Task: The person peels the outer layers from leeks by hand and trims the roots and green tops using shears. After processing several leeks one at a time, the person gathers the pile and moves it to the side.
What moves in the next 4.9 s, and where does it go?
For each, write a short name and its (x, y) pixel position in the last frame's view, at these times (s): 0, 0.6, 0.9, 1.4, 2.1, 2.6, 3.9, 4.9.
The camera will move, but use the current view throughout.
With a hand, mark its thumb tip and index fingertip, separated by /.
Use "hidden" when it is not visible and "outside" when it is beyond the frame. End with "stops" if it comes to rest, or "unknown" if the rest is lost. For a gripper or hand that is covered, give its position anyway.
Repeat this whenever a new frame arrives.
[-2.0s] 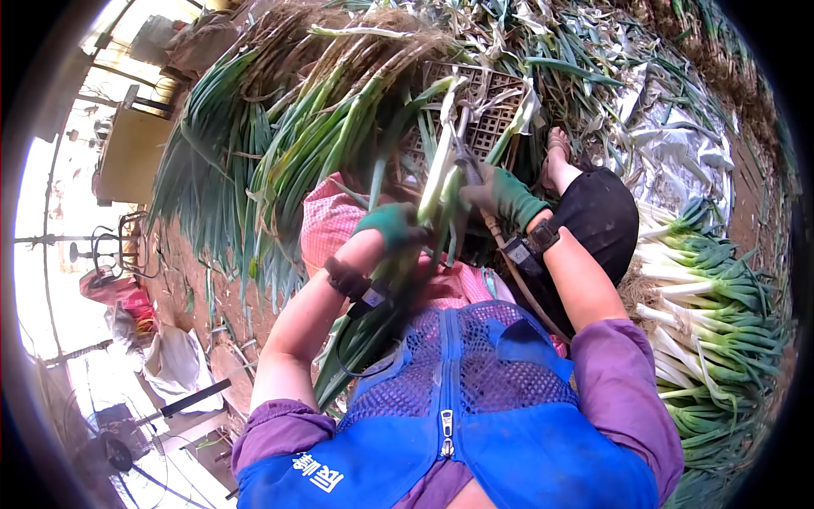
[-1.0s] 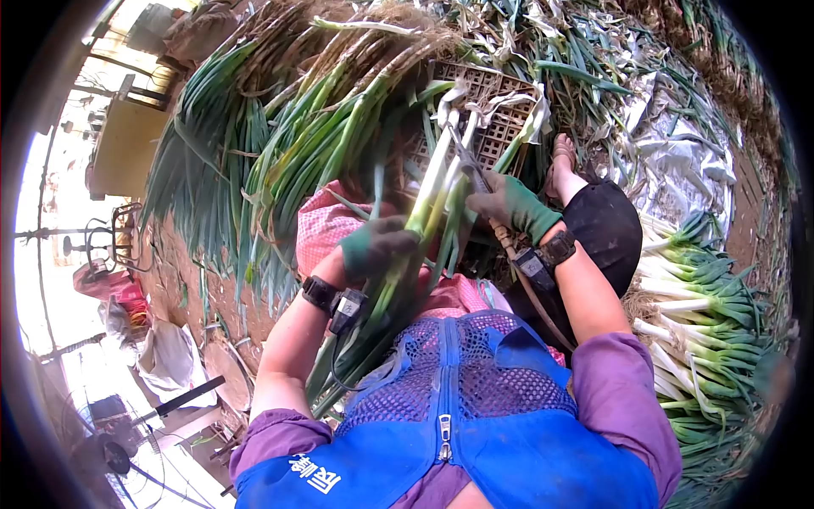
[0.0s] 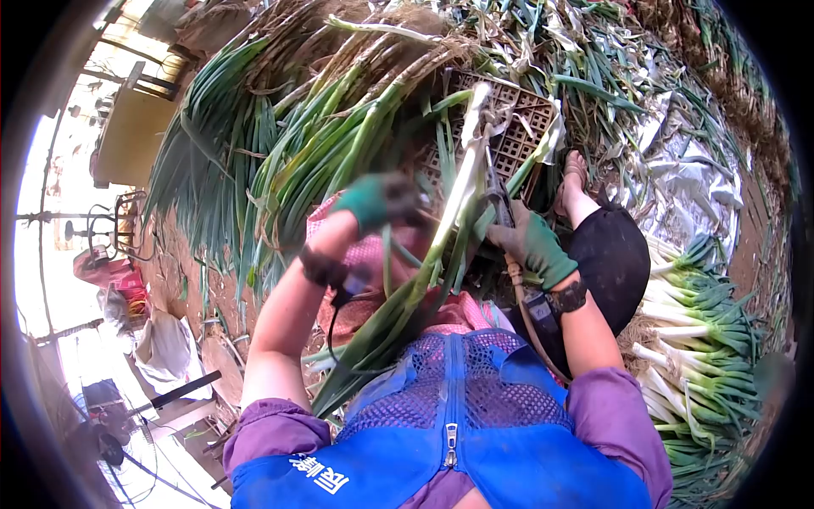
metal trimming tool with hose: (500, 204) (503, 192) (503, 202) (476, 287) (471, 273) (484, 174) (501, 189) (488, 200)
leek with long green leaves: (318, 112) (328, 96) (304, 137) (417, 243) (419, 239) (426, 237) (437, 244) hidden
leek with long green leaves: hidden hidden hidden (362, 152) (362, 152) (362, 152) (366, 134) (396, 182)
left hand: (413, 202)/(414, 194) (327, 109)/(323, 97) (320, 143)/(317, 126) (414, 247)/(412, 230) (421, 249)/(414, 222) (422, 252)/(416, 228) (381, 141)/(368, 117) (407, 200)/(388, 187)
right hand: (491, 228)/(502, 217) (498, 221)/(503, 208) (490, 227)/(498, 213) (479, 340)/(481, 303) (469, 309)/(477, 281) (471, 196)/(485, 191) (492, 211)/(504, 207) (475, 225)/(475, 218)

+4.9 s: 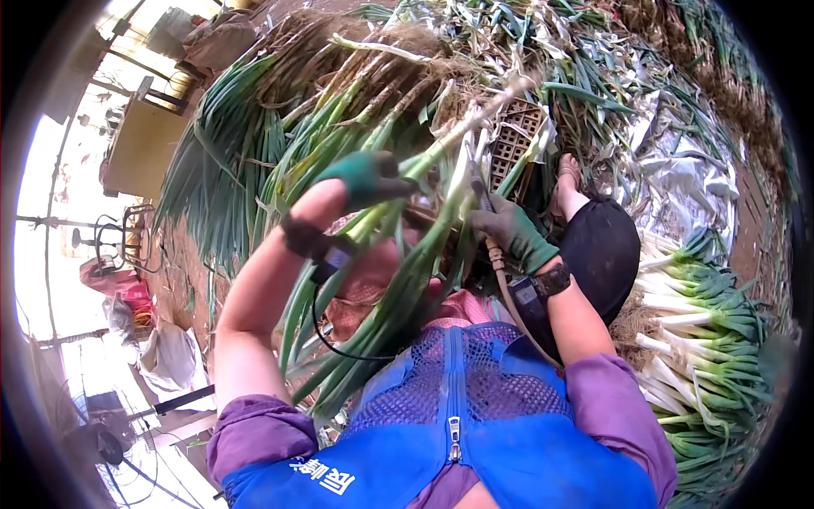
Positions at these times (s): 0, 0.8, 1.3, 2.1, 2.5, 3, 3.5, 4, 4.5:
metal trimming tool with hose: (482, 193) (477, 237) (485, 165) (487, 152) (488, 147) (489, 160) (474, 205) (475, 202) (458, 229)
leek with long green leaves: (397, 176) (422, 208) (426, 209) (432, 211) (435, 210) (435, 215) (437, 218) (437, 218) hidden
leek with long green leaves: hidden (367, 153) (367, 153) (367, 153) (367, 153) (367, 153) (371, 144) (339, 128) (407, 190)
left hand: (407, 191)/(389, 182) (424, 208)/(412, 219) (423, 216)/(408, 221) (426, 199)/(420, 174) (434, 222)/(425, 213) (433, 233)/(423, 228) (377, 152)/(366, 140) (338, 141)/(335, 129) (408, 198)/(401, 194)
right hand: (471, 216)/(471, 211) (474, 273)/(478, 253) (473, 193)/(478, 195) (479, 177)/(495, 169) (476, 170)/(496, 163) (475, 182)/(492, 187) (463, 225)/(479, 200) (465, 225)/(483, 208) (461, 265)/(464, 248)

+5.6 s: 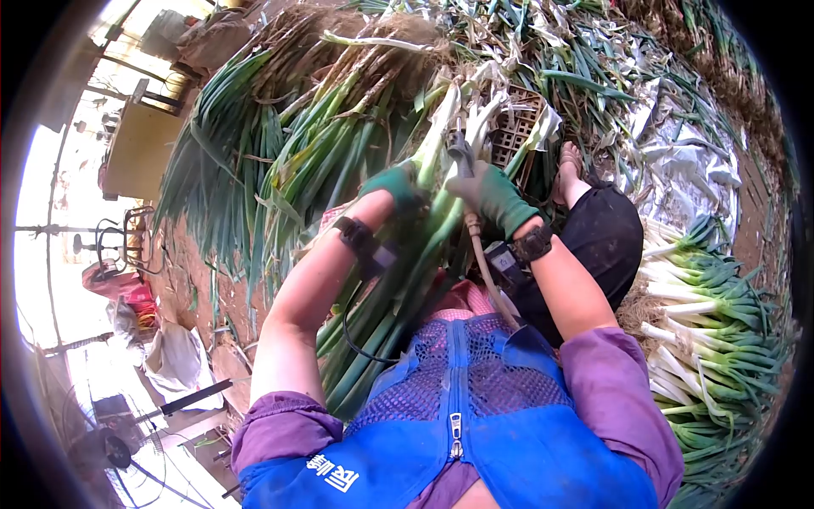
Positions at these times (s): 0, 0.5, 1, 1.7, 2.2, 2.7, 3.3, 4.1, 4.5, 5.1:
metal trimming tool with hose: (462, 155) (459, 190) (458, 137) (433, 134) (509, 154) (561, 242) (561, 242) (561, 242) (561, 242) hidden
leek with long green leaves: (413, 178) (412, 186) (415, 209) (406, 199) hidden hidden hidden hidden hidden hidden
bunch of peeled leeks: (441, 223) (441, 223) (441, 223) (441, 223) (442, 204) (420, 207) (402, 193) (362, 259) (373, 264) (384, 253)
left hand: (422, 197)/(417, 176) (412, 187)/(413, 192) (418, 227)/(410, 233) (418, 207)/(414, 214) (461, 191)/(453, 187) (427, 212)/(435, 210) (381, 187)/(421, 184) (333, 324)/(410, 260) (361, 314)/(398, 284) (382, 287)/(405, 277)
right hand: (451, 184)/(464, 182) (459, 228)/(468, 222) (460, 166)/(470, 172) (444, 173)/(460, 174) (505, 174)/(528, 165) (448, 201)/(447, 188) (453, 131)/(438, 133) (449, 111)/(548, 17) (578, 35)/(585, 31) (526, 129)/(511, 96)

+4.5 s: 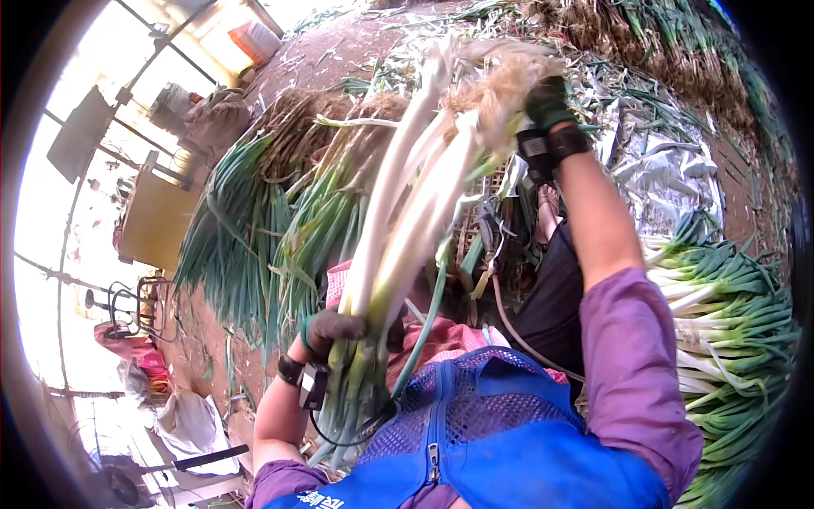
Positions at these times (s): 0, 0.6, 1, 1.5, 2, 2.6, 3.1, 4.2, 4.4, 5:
bunch of peeled leeks: (371, 299) (381, 293) (373, 303) (398, 314) (395, 323) (382, 318) (252, 295) (399, 312) (461, 334) (738, 313)
left hand: (362, 333)/(392, 314) (380, 317)/(400, 312) (383, 324)/(393, 317) (410, 336)/(419, 322) (402, 346)/(409, 336) (393, 337)/(404, 325) (238, 283)/(261, 264) (406, 342)/(417, 331) (452, 360)/(459, 351) (546, 197)/(559, 137)
right hand: (515, 85)/(521, 79) (471, 175)/(460, 152) (529, 116)/(521, 111) (482, 159)/(483, 149) (511, 171)/(504, 162) (561, 111)/(566, 110) (679, 311)/(678, 298) (406, 287)/(363, 286) (467, 320)/(460, 311) (751, 321)/(766, 296)

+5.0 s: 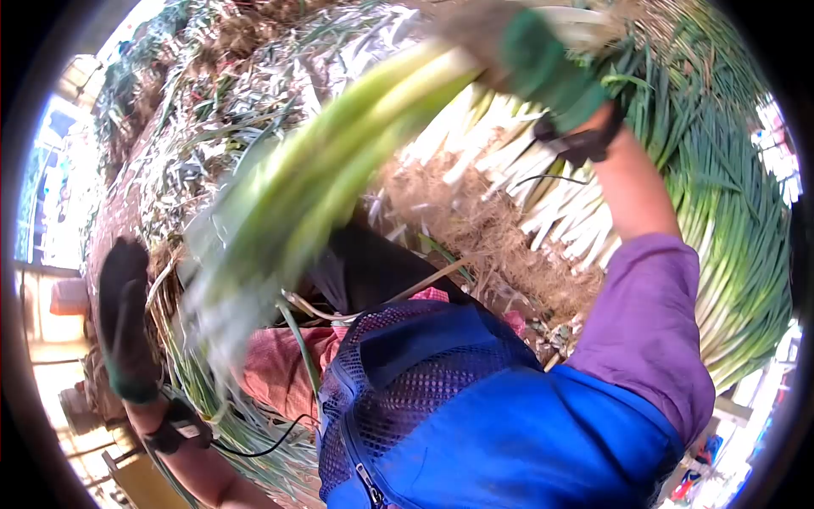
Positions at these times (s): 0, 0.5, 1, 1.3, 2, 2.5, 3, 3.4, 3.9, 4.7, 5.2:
bunch of peeled leeks: (426, 76) (612, 146) (591, 154) (566, 126) hidden hidden hidden hidden hidden hidden hidden
long loose leek leaf: (303, 350) (303, 350) (301, 359) (263, 309) (186, 374) (151, 284) (173, 268) stops
bunch of unpeeled leeks: (203, 382) (203, 382) (203, 382) (203, 382) (203, 382) (203, 382) (203, 382) (203, 382) (185, 348) (190, 343) (190, 343)
left hand: (127, 288)/(122, 243) (228, 274)/(232, 264) (299, 300)/(307, 308) (289, 304)/(296, 303) (146, 344)/(153, 337) (74, 255)/(75, 249) (172, 348)/(176, 358) (169, 353)/(172, 361) (171, 352)/(173, 360) (171, 346)/(173, 361) (181, 353)/(176, 339)
right hand: (436, 61)/(411, 29) (597, 145)/(621, 152) (571, 150)/(597, 164) (564, 140)/(595, 146) (284, 298)/(256, 278) (273, 303)/(250, 265) (270, 306)/(252, 264) stops

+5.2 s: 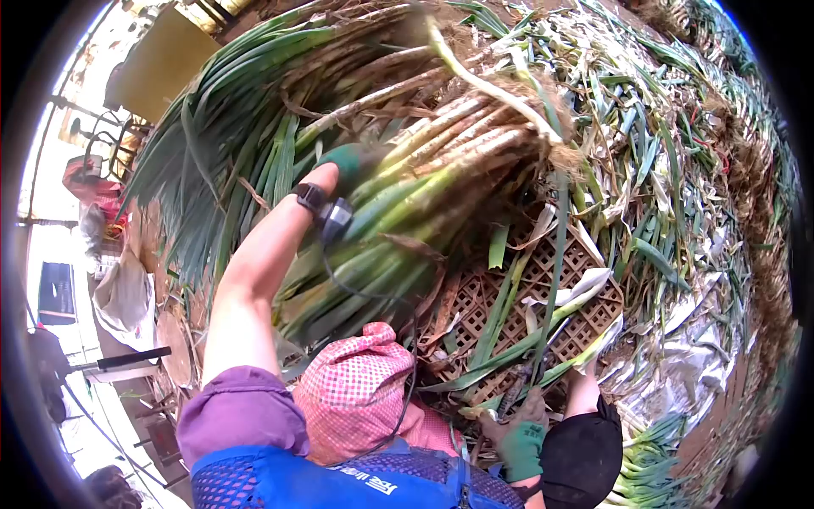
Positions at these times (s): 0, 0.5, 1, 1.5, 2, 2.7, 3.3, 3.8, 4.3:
bunch of unpeeled leeks: (394, 191) (400, 207) (412, 207) (409, 212) (436, 285) (391, 356) stops
short leafless leek stalk: (490, 89) (490, 89) (529, 98) (382, 86) (420, 200) (508, 328) (478, 424) (504, 394) (460, 401)
left hand: (372, 165)/(395, 149) (397, 166)/(383, 161) (379, 184)/(396, 163) (397, 174)/(384, 184) (465, 273)/(431, 239) (417, 435)/(441, 387) (431, 507)/(427, 491) (484, 480)/(476, 475) (440, 477)/(430, 453)
right hand: (485, 417)/(539, 387) (553, 187)/(570, 137) (540, 112)/(543, 71) (414, 108)/(411, 98) (487, 233)/(487, 212) (552, 431)/(560, 419) (495, 498)/(518, 496) (509, 411)/(562, 397) (489, 428)/(537, 412)

